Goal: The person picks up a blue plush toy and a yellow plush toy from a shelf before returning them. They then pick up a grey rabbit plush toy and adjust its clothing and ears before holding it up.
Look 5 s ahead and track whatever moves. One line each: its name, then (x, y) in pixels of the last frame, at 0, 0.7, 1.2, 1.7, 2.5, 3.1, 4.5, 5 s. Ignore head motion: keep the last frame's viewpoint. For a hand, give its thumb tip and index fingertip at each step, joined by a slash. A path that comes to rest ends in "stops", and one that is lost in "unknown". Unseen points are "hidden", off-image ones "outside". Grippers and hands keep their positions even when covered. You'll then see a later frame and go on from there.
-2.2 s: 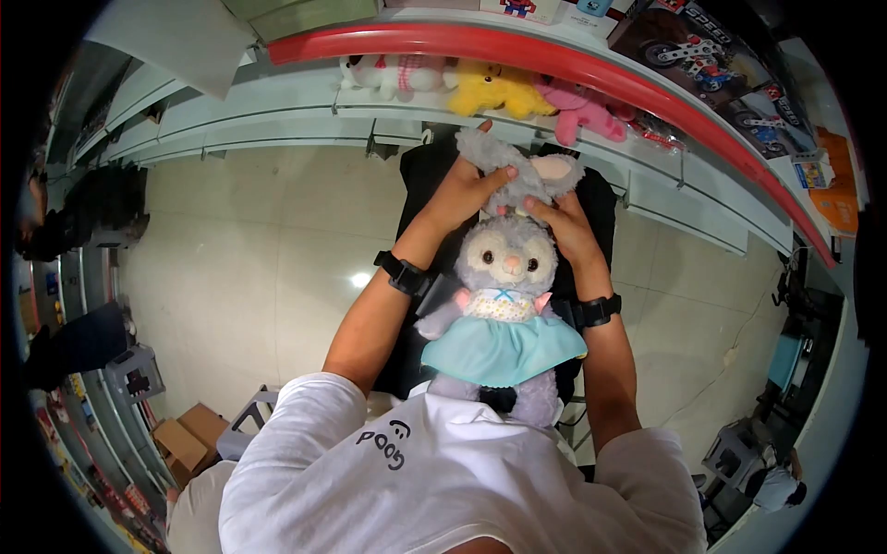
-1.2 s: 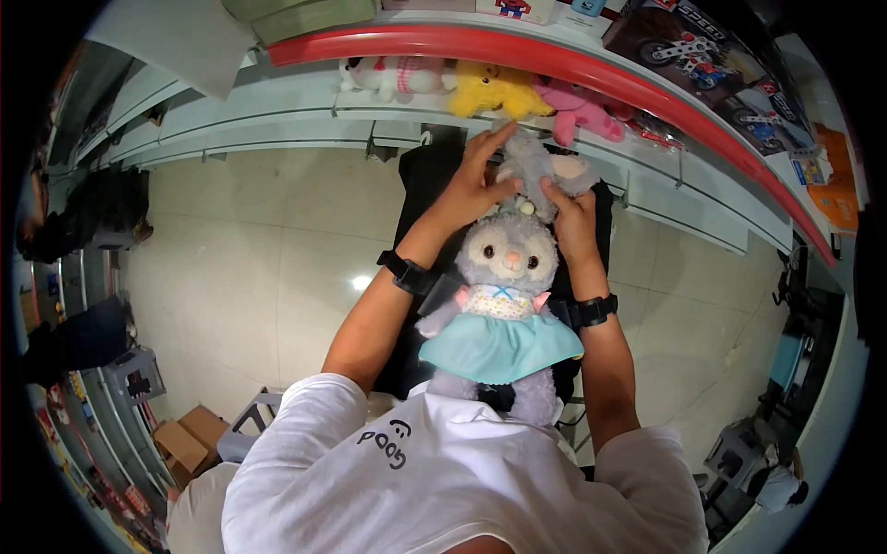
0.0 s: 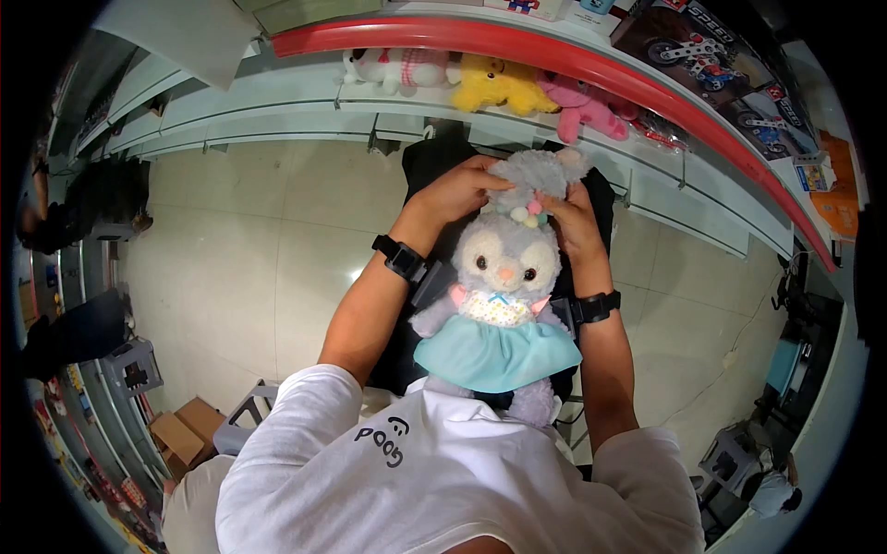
grey rabbit plush toy in a teal dress: (502, 294) (503, 288) (503, 289) (504, 297) (502, 291) (500, 303) (507, 321) (514, 331)
left hand: (507, 180)/(523, 171) (507, 191)/(530, 153) (518, 182)/(525, 157) (514, 168)/(535, 155) (514, 209)/(542, 168) (510, 217)/(534, 179) (525, 348)/(545, 339) (561, 295)/(593, 280)
right hand: (535, 194)/(536, 163) (563, 172)/(551, 155) (545, 173)/(550, 150) (550, 165)/(537, 153) (550, 163)/(531, 161) (535, 179)/(521, 173) (512, 182)/(513, 195) (568, 166)/(509, 176)

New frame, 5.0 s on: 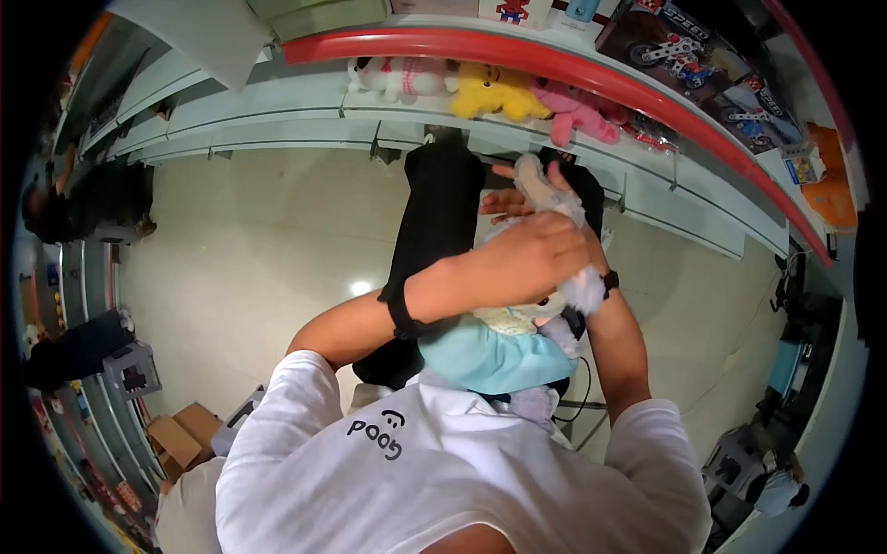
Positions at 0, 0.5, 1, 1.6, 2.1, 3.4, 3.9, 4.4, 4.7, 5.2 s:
grey rabbit plush toy in a teal dress: (513, 312) (519, 318) (511, 310) (526, 323) (495, 285) (505, 338) (511, 337) (510, 327) (488, 323) (487, 327)
left hand: (556, 275)/(585, 258) (596, 268)/(573, 270) (596, 347)/(572, 342) (548, 339)/(526, 304) (508, 219)/(494, 191) (529, 338)/(538, 313) (526, 350)/(533, 333) (493, 334)/(491, 286) (448, 371)/(448, 302) (463, 330)/(466, 293)
right hand: (559, 159)/(505, 170) (599, 152)/(596, 175) (568, 163)/(572, 181) (582, 174)/(555, 180) (554, 232)/(539, 204) (557, 330)/(552, 308) (552, 352)/(548, 334) (538, 289)/(512, 260) (528, 319)/(520, 294) (527, 318)/(523, 305)

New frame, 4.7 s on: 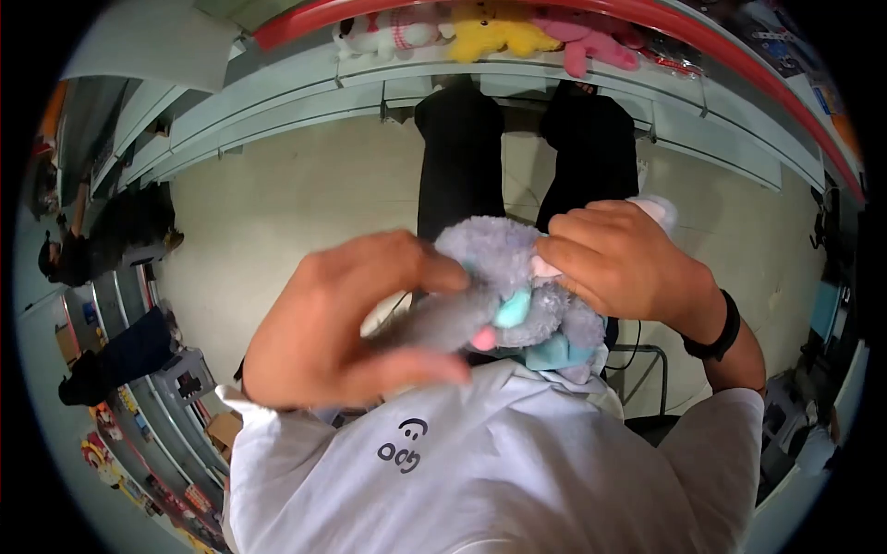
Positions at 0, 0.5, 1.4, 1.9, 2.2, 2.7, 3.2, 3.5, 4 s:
left hand: (467, 356)/(459, 275) (490, 297)/(487, 255) (460, 274)/(460, 240) (499, 292)/(494, 249) (499, 292)/(493, 256) (501, 297)/(499, 261) (501, 296)/(502, 255) (503, 302)/(508, 259) (511, 310)/(505, 274)
right hand: (563, 277)/(550, 251) (561, 277)/(554, 262) (582, 276)/(583, 260) (576, 285)/(574, 276) (575, 293)/(571, 285) (574, 272)/(566, 256) (571, 286)/(567, 277) (566, 288)/(563, 280) (548, 290)/(541, 284)

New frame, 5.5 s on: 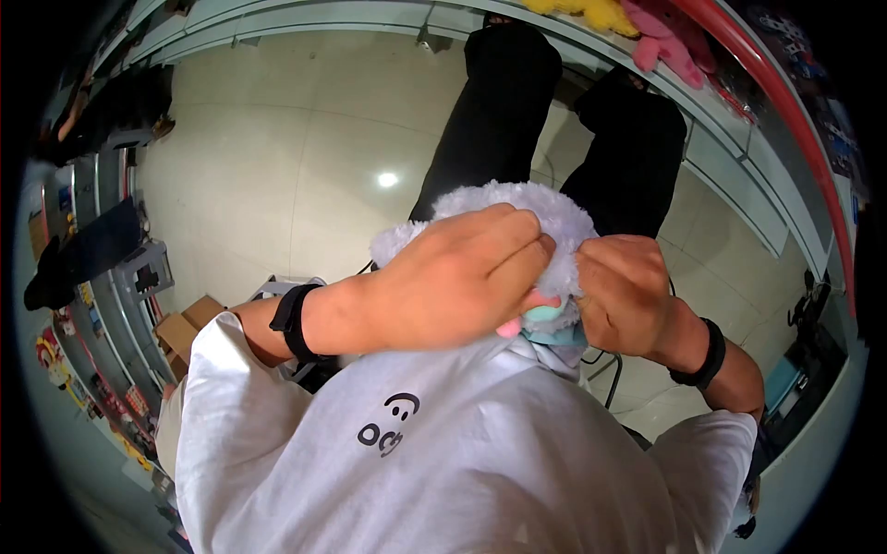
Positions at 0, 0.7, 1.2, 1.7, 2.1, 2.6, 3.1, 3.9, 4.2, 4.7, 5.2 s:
grey rabbit plush toy in a teal dress: (543, 263) (549, 254) (563, 261) (565, 271) (555, 264) (545, 264) (548, 267) (529, 265) stops
left hand: (541, 297)/(544, 249) (493, 223)/(521, 201) (526, 278)/(559, 254) (536, 279)/(555, 255) (547, 297)/(548, 234) (502, 285)/(495, 257) (511, 296)/(508, 269) (484, 309)/(461, 276) (481, 321)/(473, 289) (501, 345)/(484, 302) (491, 336)/(482, 294)
right hand: (583, 284)/(574, 266) (615, 228)/(605, 185) (621, 268)/(621, 243) (611, 281)/(601, 286) (592, 270)/(591, 261) (584, 282)/(591, 272) (580, 288)/(586, 285) (583, 294)/(584, 268) (565, 301)/(574, 286) (554, 312)/(561, 303) (553, 325)/(555, 317)

